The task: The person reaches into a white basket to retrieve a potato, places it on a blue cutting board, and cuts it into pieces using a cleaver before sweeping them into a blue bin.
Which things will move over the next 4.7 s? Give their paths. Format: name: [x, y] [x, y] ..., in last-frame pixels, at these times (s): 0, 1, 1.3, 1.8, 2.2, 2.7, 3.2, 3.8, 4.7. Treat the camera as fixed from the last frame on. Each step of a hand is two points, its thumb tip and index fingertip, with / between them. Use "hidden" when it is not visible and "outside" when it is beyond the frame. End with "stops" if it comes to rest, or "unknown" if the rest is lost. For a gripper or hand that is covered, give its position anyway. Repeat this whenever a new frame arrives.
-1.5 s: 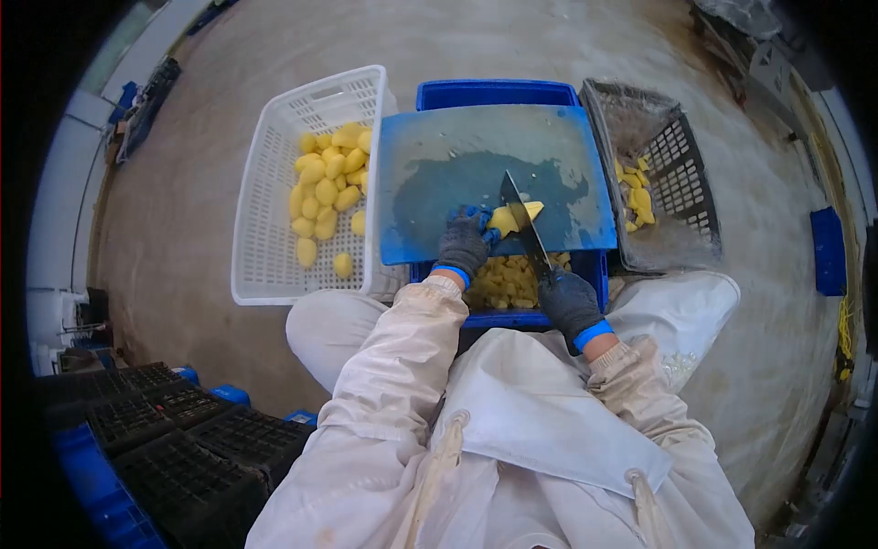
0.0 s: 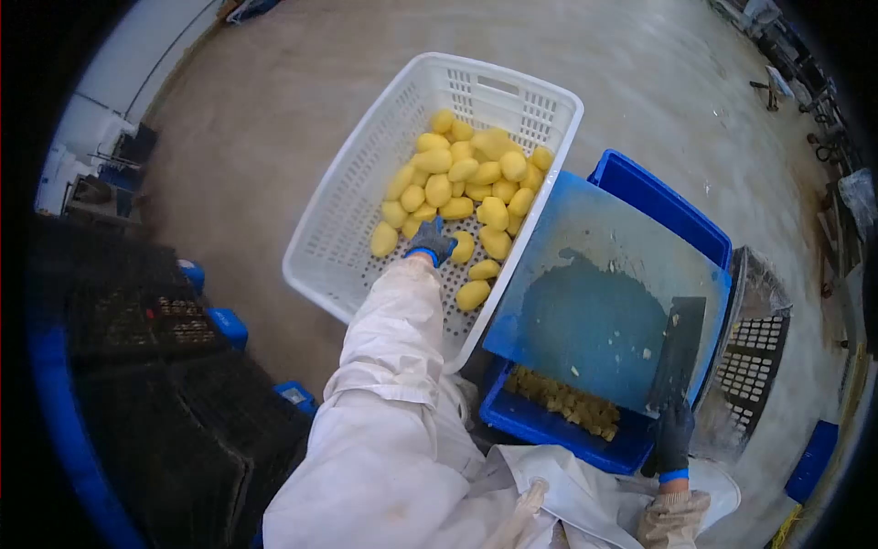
steel cleaver: [678, 360] [681, 367] [681, 428] [725, 446] [724, 431] [723, 433] [728, 435] [728, 439] [663, 425]
peeled yellow potato: hidden [622, 329] [605, 334] [561, 335] stops
left hand: [454, 243]/[438, 217] [638, 342]/[630, 309] [624, 351]/[609, 316] [603, 422]/[622, 411] [600, 410]/[607, 407] [587, 426]/[593, 411] [588, 423]/[586, 415] [593, 436]/[591, 425] [623, 379]/[621, 360]
right hand: [660, 408]/[669, 392] [655, 416]/[658, 403] [661, 464]/[660, 454] [706, 470]/[704, 467] [707, 456]/[701, 455] [703, 458]/[699, 455] [709, 460]/[704, 457] [707, 463]/[703, 461] [651, 472]/[653, 461]

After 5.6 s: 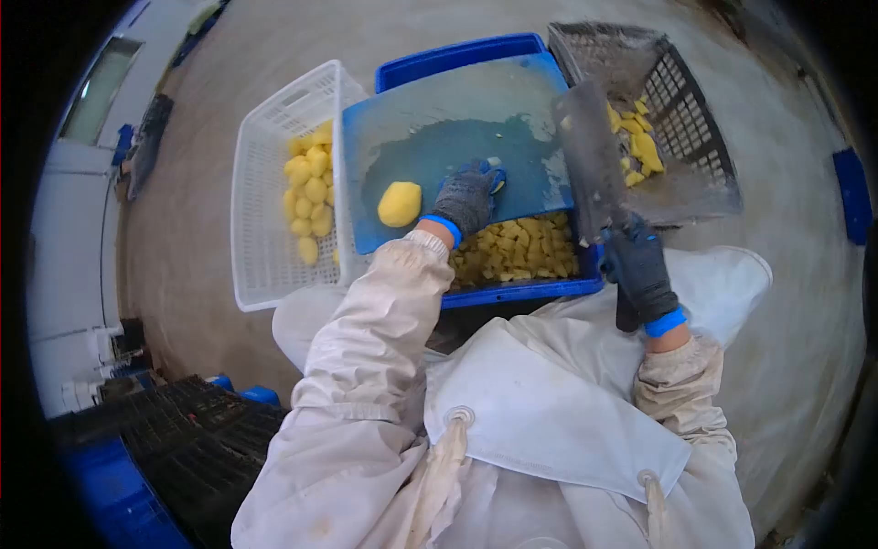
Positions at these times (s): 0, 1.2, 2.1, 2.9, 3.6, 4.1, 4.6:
steel cleaver: [594, 172] [588, 169] [527, 209] [644, 153] [632, 148] [635, 152] [628, 156]
small potato wedge: [495, 176] [493, 194] [485, 196] hidden hidden hidden hidden
left hand: [489, 199]/[500, 171] [498, 199]/[495, 189] [483, 205]/[474, 180] [501, 263]/[510, 243] [470, 245]/[477, 237] [477, 232]/[492, 225] [505, 203]/[538, 178]
right hand: [601, 226]/[604, 221] [602, 224]/[595, 217] [567, 255]/[572, 248] [639, 204]/[636, 207] [629, 196]/[628, 199] [632, 198]/[629, 200] [629, 205]/[624, 201]

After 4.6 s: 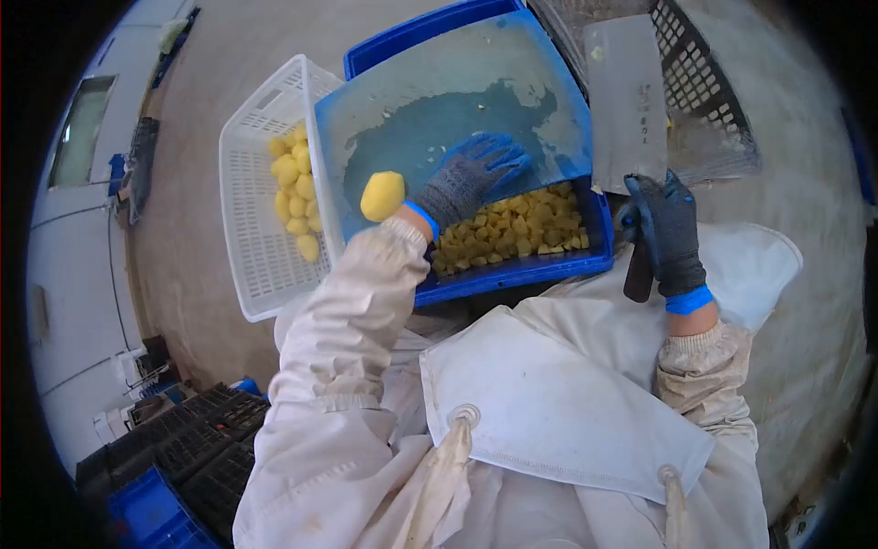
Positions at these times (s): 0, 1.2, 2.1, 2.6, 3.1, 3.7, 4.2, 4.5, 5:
steel cleaver: [628, 119] [535, 160] [566, 133] [545, 219] [584, 106] [611, 59] [636, 74] [630, 69] [631, 97]
left hand: [494, 183]/[527, 153] [472, 167]/[464, 161] [476, 155]/[474, 123] [485, 196]/[496, 177] [440, 264]/[435, 257] [537, 207]/[531, 206] [593, 230]/[589, 226] [551, 203]/[547, 187] [500, 242]/[506, 225]
right hand: [634, 179]/[628, 174] [597, 187]/[604, 177] [634, 189]/[631, 188] [624, 225]/[614, 213] [657, 177]/[652, 169] [642, 118]/[640, 110] [657, 132]/[657, 119] [660, 125]/[659, 115] [649, 124]/[646, 119]

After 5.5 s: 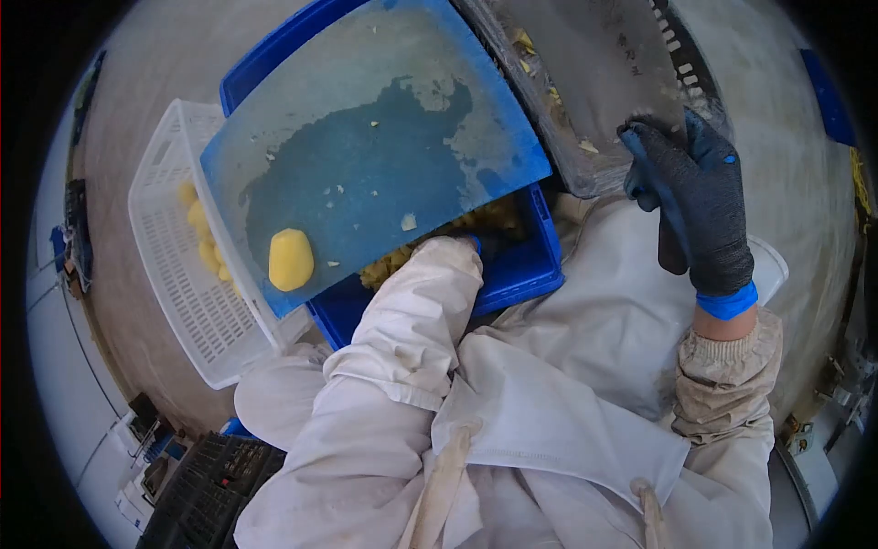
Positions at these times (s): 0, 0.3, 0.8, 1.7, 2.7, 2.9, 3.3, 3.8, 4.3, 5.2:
steel cleaver: [610, 80] [602, 87] [605, 78] [430, 238] [525, 166] [512, 170] [376, 257] [392, 228] [360, 239] [323, 153]
peeled yellow potato: [289, 259] [289, 259] [289, 259] [289, 259] [289, 259] [289, 259] [343, 213] [354, 205] [356, 196] [356, 186]
left hand: [492, 215]/[490, 208] [497, 222]/[498, 216] [526, 219]/[531, 217] [357, 231]/[339, 216] [433, 238]/[434, 194] [359, 279]/[328, 249] [323, 220]/[314, 209] [348, 200]/[318, 174] [342, 188]/[325, 168] [341, 188]/[323, 173]
right hand: [633, 133]/[626, 123] [629, 136]/[622, 128] [630, 134]/[626, 129] [508, 304]/[517, 284] [568, 262]/[564, 243] [559, 268]/[553, 250] [435, 332]/[430, 297] [445, 308]/[458, 277] [428, 325]/[437, 289] [379, 218]/[387, 203]

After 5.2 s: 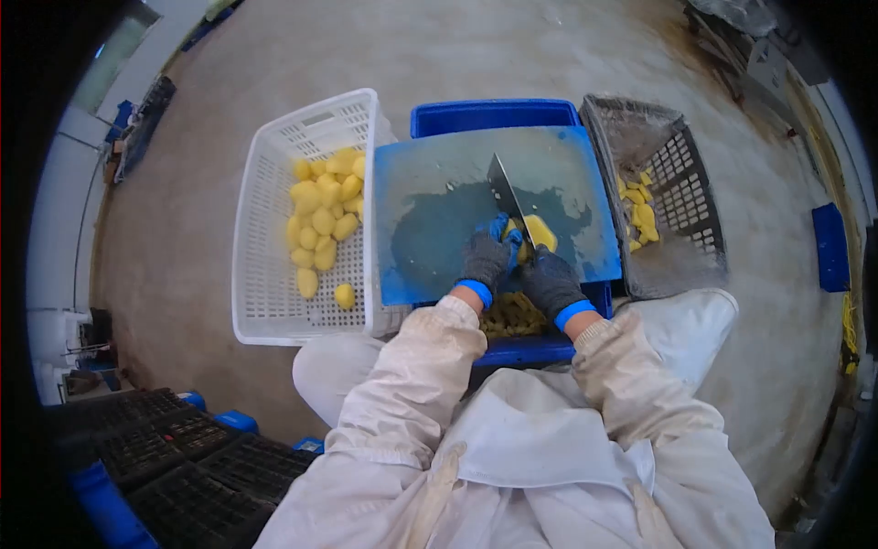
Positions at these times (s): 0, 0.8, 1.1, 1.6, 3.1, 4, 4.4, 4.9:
steel cleaver: [510, 206] [529, 259] [503, 270] [503, 271] [584, 266] [505, 258] [488, 279] [583, 268]
peeled yellow potato: [523, 236] [473, 258] [475, 258] [480, 257] [488, 250] [480, 255] [481, 255] [489, 253]
left hand: [515, 232]/[498, 218] [460, 266]/[446, 249] [471, 269]/[455, 252] [477, 269]/[460, 253] [511, 250]/[475, 218] [472, 270]/[457, 248] [472, 272]/[458, 252] [490, 252]/[472, 219]
right hand: [528, 262]/[532, 256] [543, 322]/[551, 307] [521, 331]/[531, 322] [523, 327]/[533, 321] [584, 332]/[587, 318] [525, 315]/[533, 306] [512, 338]/[520, 329] [585, 330]/[586, 315]

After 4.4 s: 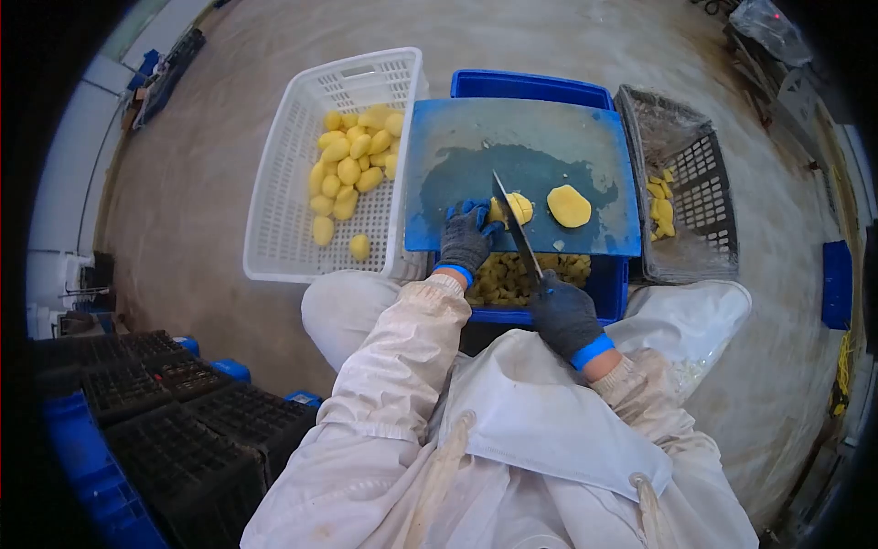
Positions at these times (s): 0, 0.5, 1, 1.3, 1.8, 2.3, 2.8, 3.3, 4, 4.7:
steel cleaver: [517, 231] [611, 230] [657, 229] [653, 226] [572, 234] [559, 241] [551, 242] [576, 227] [571, 231] [555, 237]
peeled potato half: [568, 206] [568, 206] [586, 211] [552, 221] [534, 227] [534, 226] [529, 228] [539, 227] [540, 218] [540, 220]
left hand: [499, 225]/[488, 205] [520, 208]/[505, 175] [593, 210]/[609, 181] [538, 231]/[564, 219] [527, 237]/[521, 214] [529, 235]/[521, 217] [524, 238]/[517, 222] [518, 230]/[536, 196] [532, 237]/[518, 198] [524, 230]/[518, 204]
right hand: [534, 292]/[542, 285] [608, 290]/[609, 278] [641, 277]/[638, 274] [640, 277]/[636, 271] [590, 292]/[593, 287] [569, 305]/[577, 300] [564, 304]/[572, 297] [580, 293]/[586, 284] [581, 290]/[586, 283] [565, 295]/[574, 292]

